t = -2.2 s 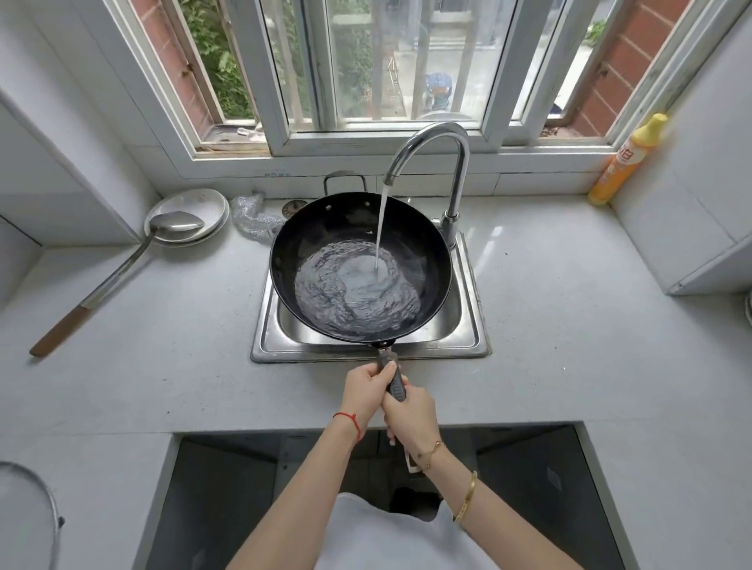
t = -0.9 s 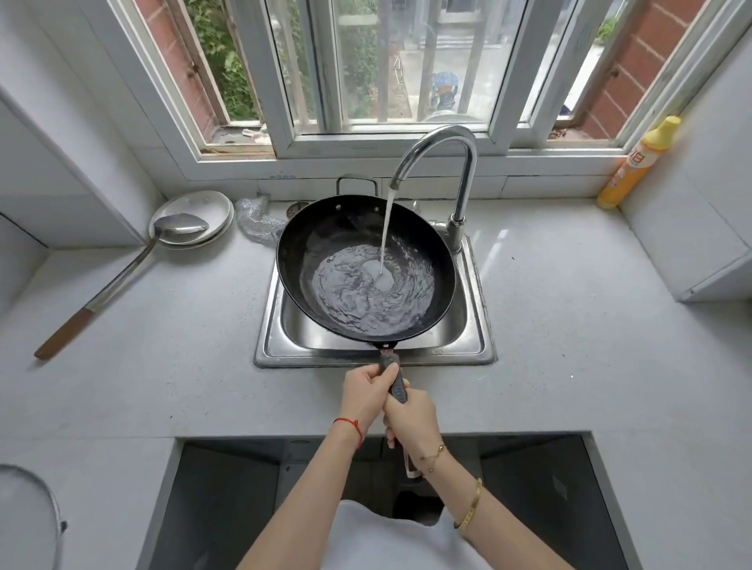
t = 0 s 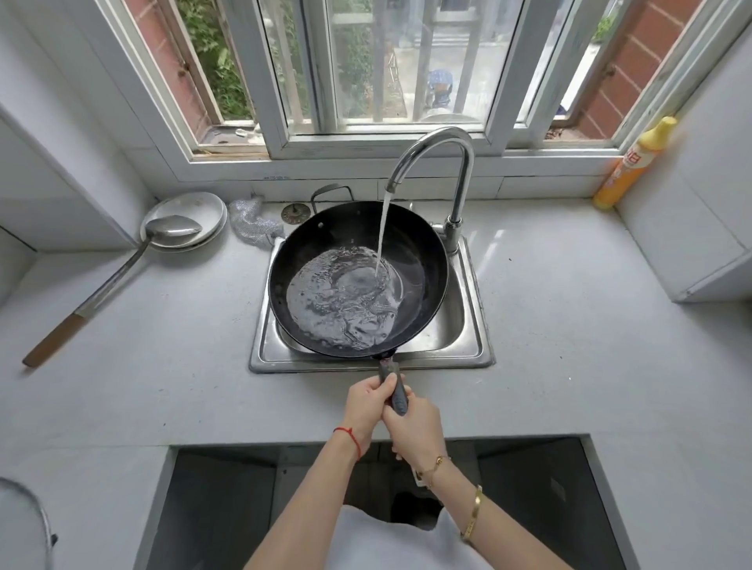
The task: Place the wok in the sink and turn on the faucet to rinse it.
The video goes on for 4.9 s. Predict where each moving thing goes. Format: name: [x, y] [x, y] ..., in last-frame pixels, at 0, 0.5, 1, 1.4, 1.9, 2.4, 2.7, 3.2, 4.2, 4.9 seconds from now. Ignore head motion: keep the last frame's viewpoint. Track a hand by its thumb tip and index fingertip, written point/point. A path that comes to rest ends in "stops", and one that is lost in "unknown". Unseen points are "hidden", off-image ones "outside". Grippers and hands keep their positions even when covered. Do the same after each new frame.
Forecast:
black wok: [358, 280] [324, 275] [320, 269] [320, 256] [308, 243] [343, 241] [335, 246] [327, 265] [364, 259] [374, 248]
left hand: [395, 379]/[405, 384] [368, 379]/[371, 390] [358, 366]/[350, 392] [358, 359]/[350, 383] [351, 342]/[346, 359] [358, 340]/[364, 355] [361, 346]/[367, 358] [364, 366]/[371, 374] [388, 354]/[390, 365] [396, 334]/[395, 349]
right hand: [384, 397]/[384, 410] [357, 402]/[362, 418] [345, 400]/[348, 412] [335, 386]/[344, 401] [330, 368]/[354, 390] [329, 379]/[359, 390] [341, 384]/[349, 402] [353, 393]/[353, 405] [373, 377]/[378, 397] [379, 354]/[382, 376]

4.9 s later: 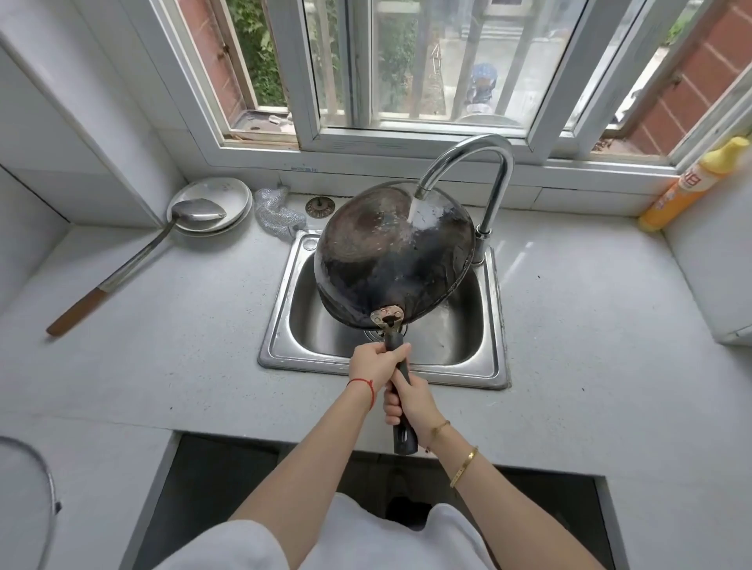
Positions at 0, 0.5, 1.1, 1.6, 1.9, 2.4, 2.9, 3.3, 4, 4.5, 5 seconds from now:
black wok: [395, 255] [395, 263] [393, 262] [393, 264] [394, 261] [397, 264] [394, 269] [391, 255] [404, 244] [384, 255] [379, 278]
left hand: [409, 346]/[406, 361] [411, 349]/[404, 363] [407, 351]/[399, 365] [406, 354]/[397, 369] [405, 354]/[399, 369] [406, 359]/[395, 374] [406, 363]/[399, 377] [404, 347]/[393, 364] [420, 336]/[410, 354] [406, 347]/[400, 363] [402, 376]/[400, 389]
right hand: [389, 365]/[390, 389] [388, 368]/[388, 394] [387, 369]/[384, 395] [386, 370]/[381, 397] [386, 371]/[381, 398] [386, 377]/[380, 405] [384, 381]/[379, 410] [380, 366]/[380, 395] [395, 353]/[394, 382] [383, 366]/[383, 396] [379, 395]/[377, 425]

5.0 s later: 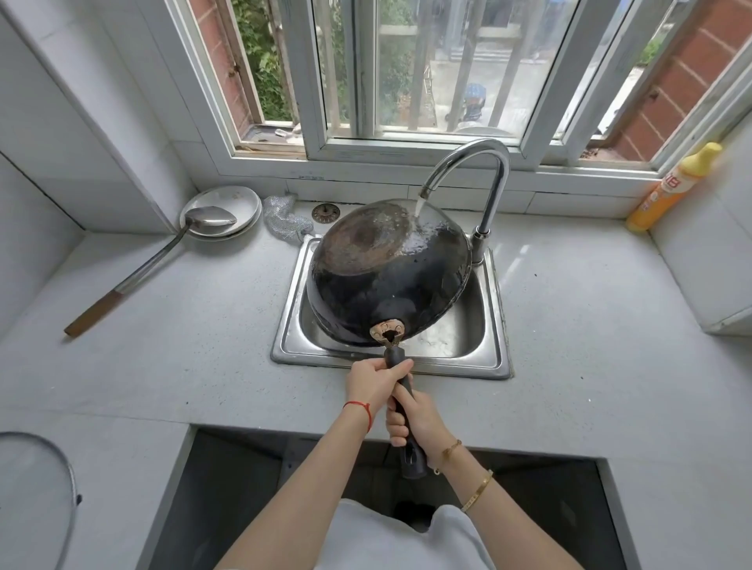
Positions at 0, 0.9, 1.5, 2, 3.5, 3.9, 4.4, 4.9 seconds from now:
black wok: [389, 271] [403, 254] [396, 245] [388, 258] [386, 259] [403, 266] [403, 255] [379, 248]
left hand: [412, 363]/[411, 376] [421, 342]/[416, 356] [417, 324]/[405, 345] [414, 342]/[408, 359] [412, 340]/[405, 358] [430, 353]/[424, 367] [430, 338]/[426, 353] [408, 338]/[411, 348]
right hand: [391, 381]/[391, 409] [399, 358]/[398, 386] [394, 344]/[393, 370] [391, 361]/[390, 388] [390, 360]/[391, 387] [407, 370]/[406, 399] [407, 357]/[412, 381] [391, 359]/[396, 380]

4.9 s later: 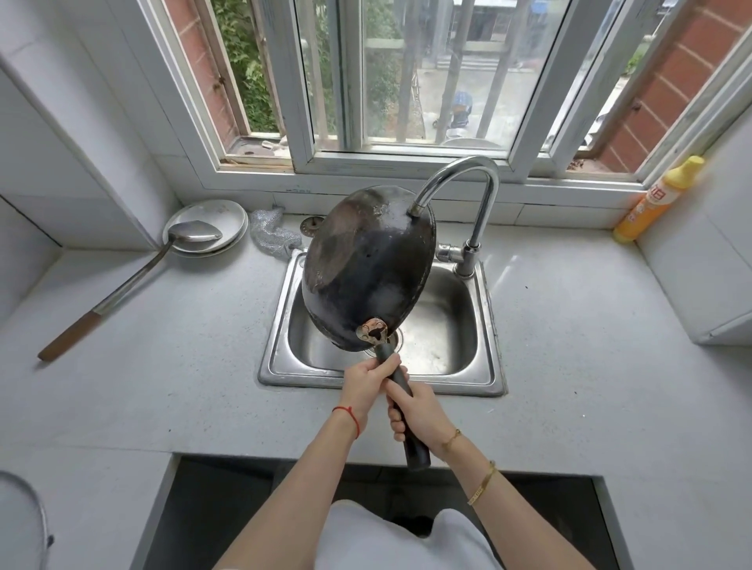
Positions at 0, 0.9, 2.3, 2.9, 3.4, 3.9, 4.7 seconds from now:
black wok: [369, 267] [342, 275] [374, 276] [364, 289] [367, 303] stops
left hand: [399, 358]/[403, 368] [376, 370]/[384, 378] [383, 376]/[401, 384] [366, 386]/[383, 395] [371, 412]/[376, 412] [370, 412]/[369, 407] [369, 410]/[373, 412]
right hand: [383, 381]/[388, 404] [363, 395]/[366, 418] [379, 395]/[386, 400] [355, 410]/[366, 411] [356, 430]/[367, 431] [357, 427]/[370, 432] [435, 301]/[423, 301]

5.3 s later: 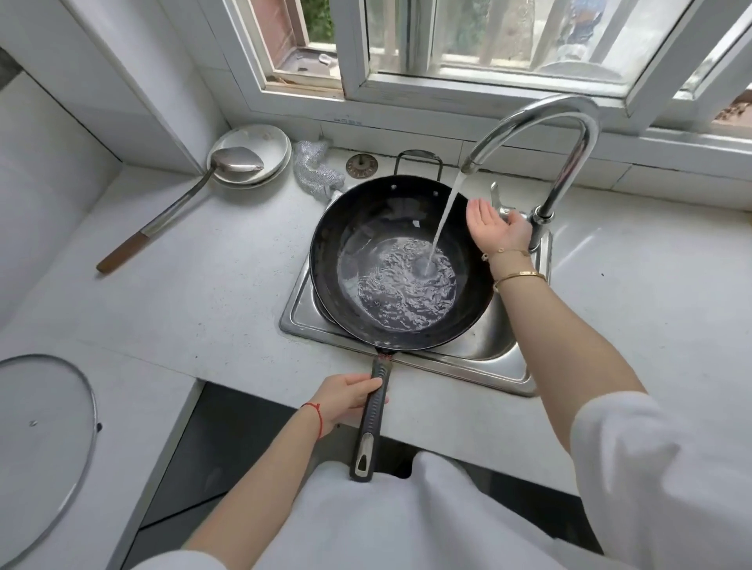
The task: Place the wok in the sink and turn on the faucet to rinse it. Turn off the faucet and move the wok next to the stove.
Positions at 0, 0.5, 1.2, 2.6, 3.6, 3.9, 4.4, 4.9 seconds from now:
black wok: [403, 263] [403, 263] [400, 267] [390, 273] [369, 258] [375, 277] [386, 268] [383, 274]
left hand: [380, 381]/[386, 384] [380, 381]/[387, 385] [380, 381]/[388, 387] [388, 380]/[396, 386] [400, 384]/[404, 396] [401, 383]/[407, 401] [414, 391]/[420, 403] [412, 380]/[417, 399]
right hand: [506, 212]/[480, 208] [511, 209]/[493, 202] [432, 336]/[421, 352] [368, 397]/[367, 409] [377, 416]/[376, 436] [375, 410]/[375, 434] [390, 416]/[390, 432] [388, 409]/[389, 429]

